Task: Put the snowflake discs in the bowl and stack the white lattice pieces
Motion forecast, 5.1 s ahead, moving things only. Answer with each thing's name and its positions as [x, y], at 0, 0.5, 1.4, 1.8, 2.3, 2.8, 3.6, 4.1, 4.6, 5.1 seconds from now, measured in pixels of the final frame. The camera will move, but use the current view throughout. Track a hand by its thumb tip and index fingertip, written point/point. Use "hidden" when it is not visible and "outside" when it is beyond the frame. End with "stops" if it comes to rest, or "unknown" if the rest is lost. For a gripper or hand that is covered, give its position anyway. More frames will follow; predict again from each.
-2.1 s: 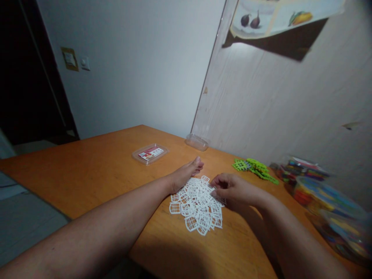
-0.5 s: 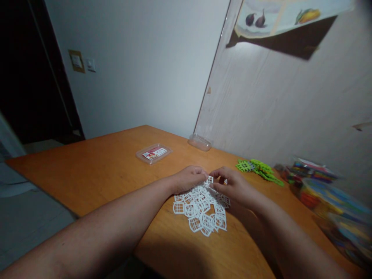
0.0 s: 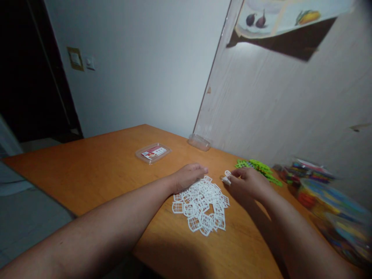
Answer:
left hand: [210, 170]/[206, 177] [208, 165]/[208, 173] [207, 163]/[209, 171] [206, 162]/[209, 171] [201, 158]/[208, 168] stops
right hand: [228, 178]/[231, 183] [227, 180]/[229, 183] [221, 176]/[228, 180] [227, 176]/[238, 184] [203, 192]/[201, 183] [201, 196]/[201, 191] [231, 178]/[236, 179] [229, 177]/[234, 180] [220, 199]/[215, 191] [219, 195]/[219, 191]

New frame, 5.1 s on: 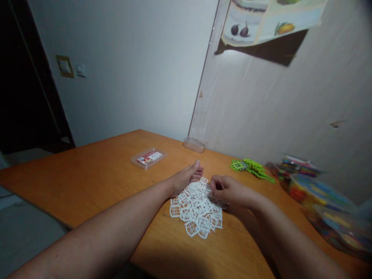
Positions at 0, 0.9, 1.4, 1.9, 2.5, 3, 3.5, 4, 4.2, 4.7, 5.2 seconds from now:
white lattice piece: hidden [226, 198] [232, 196] [233, 195] [234, 196] [235, 197] hidden hidden hidden hidden hidden
white lattice piece: hidden hidden hidden hidden [219, 202] [242, 190] [232, 195] [232, 195] [232, 195] [234, 196] [236, 197]
white lattice piece: hidden hidden hidden hidden hidden hidden hidden hidden hidden [212, 205] [239, 188]
right hand: [215, 196]/[215, 192] [228, 202]/[226, 198] [232, 199]/[235, 200] [235, 197]/[240, 199] [223, 210]/[225, 207] [245, 190]/[248, 192] [235, 197]/[240, 197] [231, 199]/[231, 195] [221, 207]/[218, 200] [214, 212]/[214, 206] [242, 188]/[248, 194]

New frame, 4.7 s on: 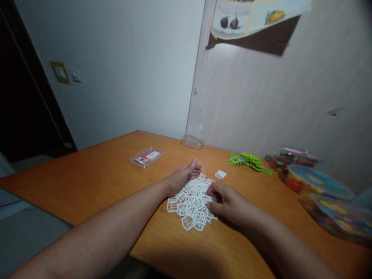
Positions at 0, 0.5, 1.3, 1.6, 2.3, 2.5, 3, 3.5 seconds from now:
white lattice piece: [209, 199] [234, 182] [236, 183] [214, 186] [211, 183] [211, 183] [213, 181] [234, 186]
left hand: [195, 160]/[202, 168] [194, 159]/[201, 168] [196, 161]/[201, 168] [211, 183]/[208, 183] [212, 181]/[206, 180] [212, 181]/[205, 179] [212, 182]/[206, 182] [198, 165]/[193, 171]
right hand: [211, 206]/[211, 200] [237, 181]/[243, 187] [238, 180]/[242, 185] [219, 181]/[223, 188] [209, 187]/[212, 183] [209, 187]/[214, 184] [213, 186]/[214, 181] [237, 191]/[235, 189]

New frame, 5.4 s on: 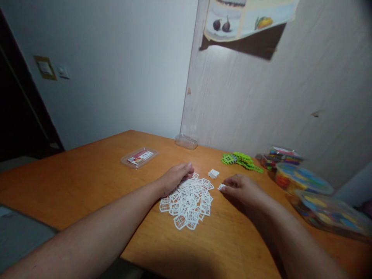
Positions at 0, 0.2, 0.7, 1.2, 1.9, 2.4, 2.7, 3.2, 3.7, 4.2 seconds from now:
white lattice piece: hidden hidden [208, 183] [200, 179] [199, 185] [227, 183] [225, 186] stops
left hand: [192, 164]/[195, 172] [192, 164]/[195, 172] [193, 165]/[195, 172] [202, 180]/[196, 182] [200, 179]/[196, 174] [192, 165]/[187, 169] stops
right hand: [223, 188]/[228, 192] [212, 188]/[215, 187] [211, 183]/[214, 189] [204, 182]/[200, 180] [201, 191]/[198, 184] [228, 183]/[229, 188] [225, 194]/[231, 196] [222, 192]/[229, 191] unknown

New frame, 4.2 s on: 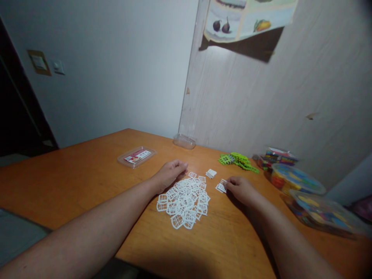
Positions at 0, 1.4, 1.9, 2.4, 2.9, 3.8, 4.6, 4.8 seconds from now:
white lattice piece: hidden hidden [205, 197] [218, 179] [201, 181] [224, 179] hidden hidden
left hand: [188, 164]/[185, 171] [189, 166]/[186, 172] [191, 166]/[186, 173] [193, 171]/[189, 175] [201, 182]/[199, 186] [193, 170]/[190, 176] [191, 174]/[190, 178] [192, 175]/[191, 179]

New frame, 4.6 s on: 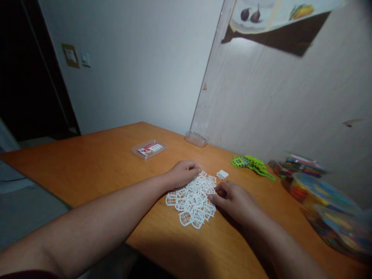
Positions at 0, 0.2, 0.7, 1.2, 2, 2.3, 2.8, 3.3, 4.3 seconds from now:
white lattice piece: hidden hidden [205, 183] [204, 185] [235, 180] [233, 188] [217, 186] [207, 180] [228, 176]
left hand: [202, 172]/[200, 176] [203, 173]/[201, 177] [202, 175]/[203, 177] [203, 180]/[206, 179] [201, 180]/[205, 178] [202, 179]/[205, 178] [200, 181]/[205, 178] [206, 181]/[208, 174] [209, 174]/[207, 171]
right hand: [212, 195]/[219, 198] [211, 193]/[217, 196] [209, 191]/[205, 182] [206, 191]/[204, 187] [238, 181]/[243, 187] [237, 187]/[245, 192] [219, 184]/[219, 189] [209, 184]/[209, 190] [226, 181]/[228, 177]

